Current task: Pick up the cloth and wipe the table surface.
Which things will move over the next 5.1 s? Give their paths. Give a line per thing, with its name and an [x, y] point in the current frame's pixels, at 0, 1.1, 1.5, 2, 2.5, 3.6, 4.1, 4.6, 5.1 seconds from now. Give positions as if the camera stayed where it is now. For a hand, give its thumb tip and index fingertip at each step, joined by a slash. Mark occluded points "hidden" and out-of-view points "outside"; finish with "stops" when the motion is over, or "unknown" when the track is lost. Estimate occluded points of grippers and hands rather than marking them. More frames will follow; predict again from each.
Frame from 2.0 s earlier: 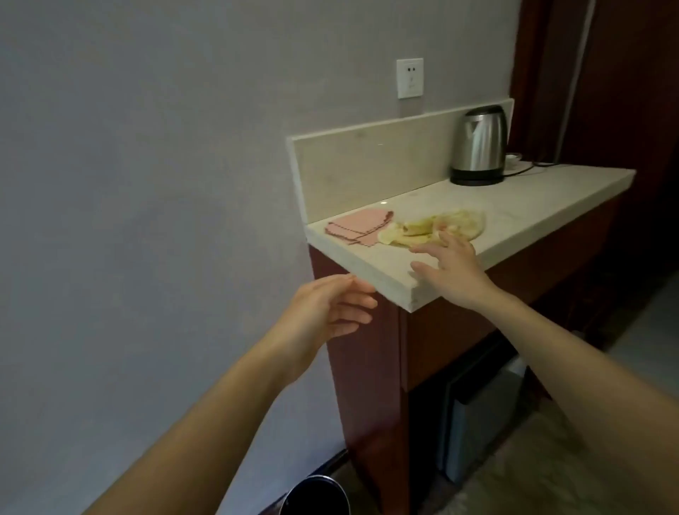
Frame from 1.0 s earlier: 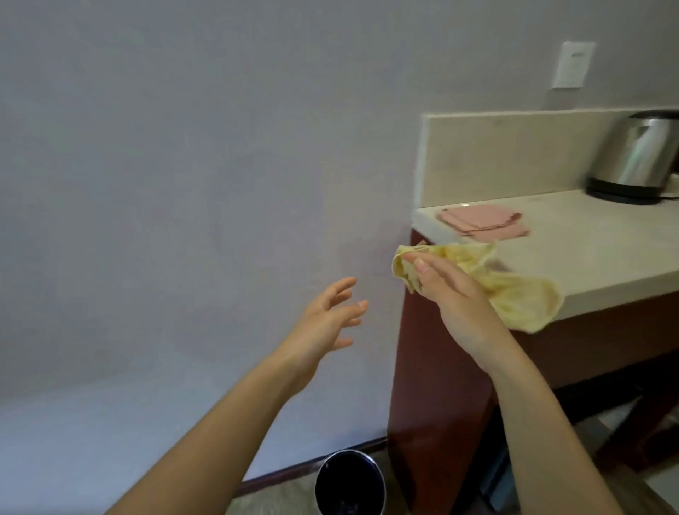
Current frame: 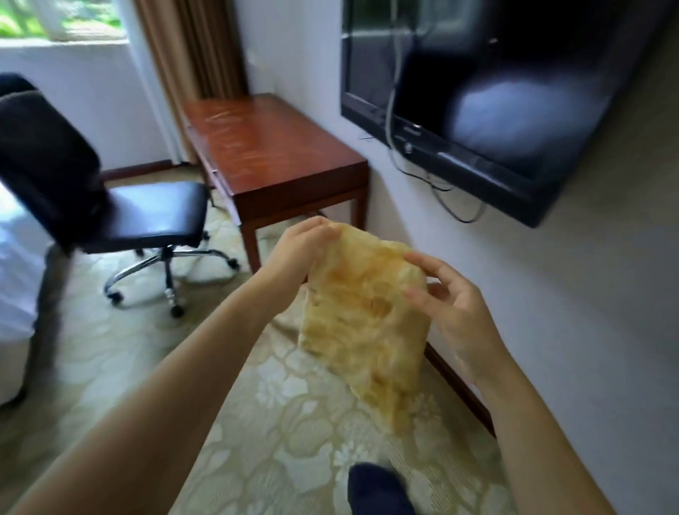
yellow cloth: [366, 316] [249, 155] [258, 154] [288, 161] [280, 163] [266, 162] [240, 170] [270, 167] [276, 154]
left hand: [336, 232]/[344, 242] [234, 144]/[233, 151] [245, 169]/[251, 172] [253, 148]/[258, 150] [232, 158]/[236, 157] [226, 189]/[220, 190] [217, 196]/[224, 195] [224, 190]/[224, 187] [232, 180]/[224, 177]
right hand: [403, 286]/[401, 255] [275, 157]/[260, 165] [280, 158]/[265, 159] [294, 158]/[293, 154] [277, 171]/[278, 165] [264, 163]/[266, 164] [238, 183]/[228, 184] [274, 175]/[267, 172] [274, 163]/[272, 162]

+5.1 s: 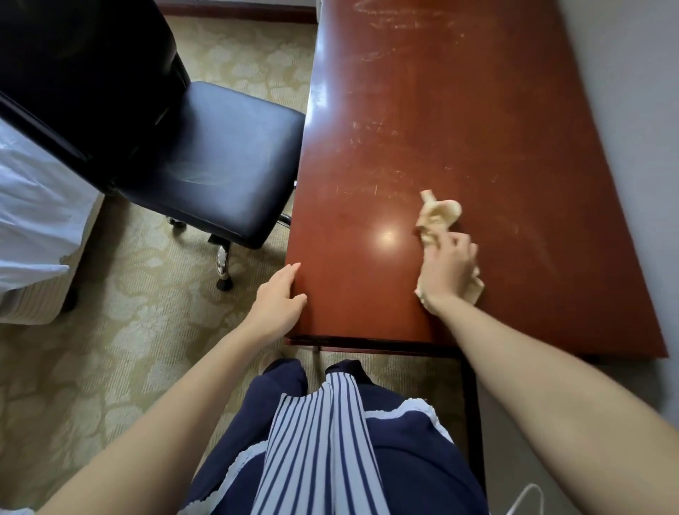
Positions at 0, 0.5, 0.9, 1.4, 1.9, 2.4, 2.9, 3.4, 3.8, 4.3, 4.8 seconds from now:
yellow cloth: [442, 246] [430, 307] [589, 314] [482, 282] [442, 308] [632, 337] [510, 274] [481, 304] [612, 305] [509, 230] [475, 292]
left hand: [303, 292]/[298, 257] [375, 283]/[381, 247] [389, 286]/[407, 250] [380, 272]/[408, 243] [388, 266]/[413, 241] [395, 273]/[425, 251] [386, 265]/[417, 255] [383, 261]/[415, 252] [377, 261]/[410, 251] stops
right hand: [427, 249]/[426, 236] [437, 328]/[432, 308] [594, 313]/[606, 293] [475, 286]/[477, 260] [446, 330]/[450, 302] [654, 339]/[658, 332] [507, 277]/[504, 261] [497, 318]/[495, 297] [621, 302]/[634, 290] [509, 239]/[502, 211] [483, 312]/[482, 288]

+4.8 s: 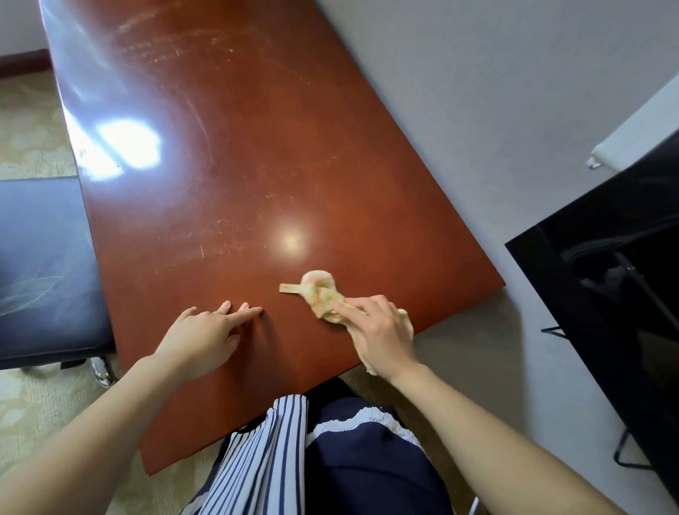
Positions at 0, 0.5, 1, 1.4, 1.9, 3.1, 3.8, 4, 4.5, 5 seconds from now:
yellow cloth: [339, 310] [476, 282] [402, 281] [244, 324] [223, 324] [156, 333] [121, 252] [122, 295] [235, 277] [213, 224]
left hand: [234, 326]/[261, 295] [241, 332]/[260, 297] [244, 352]/[225, 308] [209, 367]/[112, 360] [204, 376]/[115, 356] [195, 338]/[111, 337] [202, 337]/[115, 330] [200, 335]/[113, 333] [196, 335]/[115, 327] [199, 335]/[115, 326]
right hand: [355, 324]/[343, 303] [481, 290]/[484, 266] [395, 292]/[389, 268] [246, 333]/[218, 318] [230, 328]/[216, 315] [184, 334]/[148, 327] [126, 255]/[104, 251] [134, 299]/[108, 297] [266, 281]/[234, 271] [214, 220]/[190, 205]

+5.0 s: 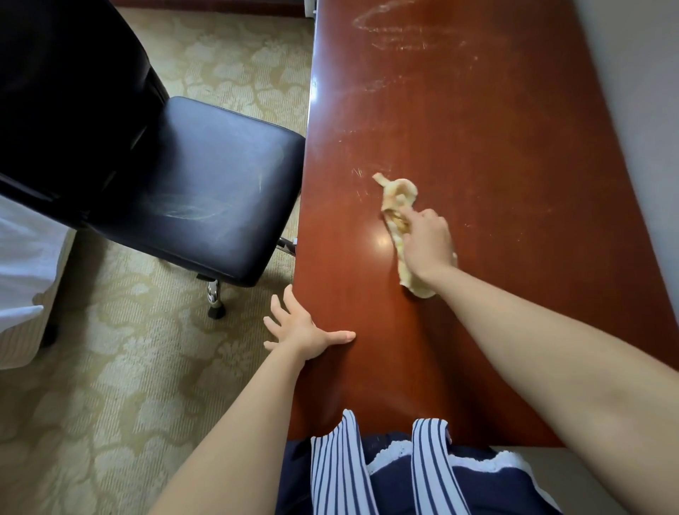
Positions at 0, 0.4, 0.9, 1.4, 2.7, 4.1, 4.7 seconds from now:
yellow cloth: [407, 234] [335, 275] [445, 285] [558, 250] [481, 279] [532, 314] [589, 299]
left hand: [353, 331]/[283, 285] [352, 331]/[281, 284] [351, 313]/[282, 268] [360, 282]/[285, 241] [362, 295]/[289, 241] [412, 314]/[391, 227] [445, 342]/[444, 255]
right hand: [411, 231]/[394, 206] [342, 281]/[325, 265] [461, 295]/[448, 272] [571, 255]/[573, 228] [501, 295]/[487, 267] [552, 334]/[550, 301] [583, 314]/[588, 285]

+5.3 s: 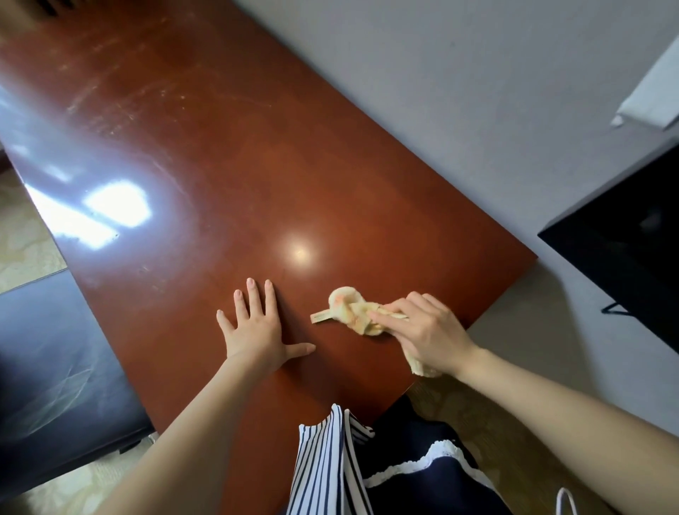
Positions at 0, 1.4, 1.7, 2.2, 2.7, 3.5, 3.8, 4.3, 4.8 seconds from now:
yellow cloth: [376, 321] [432, 302] [514, 259] [388, 318] [407, 286] [341, 255] [303, 284] [378, 186] [224, 268]
left hand: [314, 344]/[264, 278] [314, 344]/[264, 278] [314, 344]/[264, 278] [314, 345]/[264, 279] [315, 345]/[264, 279] [316, 345]/[264, 279] [315, 344]/[264, 280] [248, 332]/[195, 299] [222, 358]/[134, 363]
right hand: [394, 325]/[375, 312] [448, 316]/[434, 292] [522, 261]/[522, 247] [402, 338]/[385, 318] [422, 287]/[406, 266] [347, 265]/[327, 249] [326, 295]/[308, 282] [382, 182]/[378, 160] [238, 271]/[208, 259]

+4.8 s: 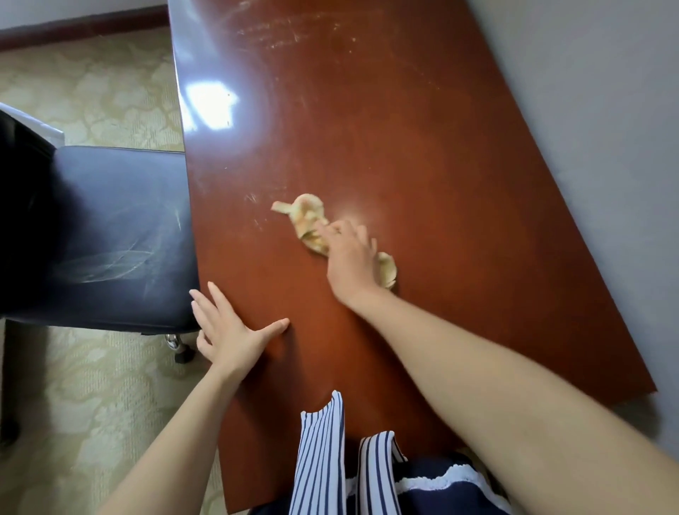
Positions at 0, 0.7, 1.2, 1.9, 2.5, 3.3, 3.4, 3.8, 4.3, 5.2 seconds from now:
yellow cloth: [327, 236] [369, 266] [292, 205] [288, 299] [285, 324] [284, 333] [286, 329] [351, 291] [264, 444] [359, 300]
left hand: [287, 319]/[209, 282] [296, 335]/[217, 276] [303, 325]/[218, 275] [288, 316]/[220, 277] [279, 302]/[292, 307] [234, 309]/[240, 302] [238, 303]/[257, 295] [235, 346]/[213, 329] [199, 392]/[229, 379] [249, 390]/[211, 375]
right hand: [339, 246]/[316, 219] [396, 283]/[379, 258] [301, 209]/[286, 187] [313, 316]/[290, 295] [289, 309]/[286, 285] [300, 344]/[290, 326] [291, 362]/[285, 314] [368, 301]/[359, 270] [283, 468]/[271, 442] [371, 324]/[365, 305]

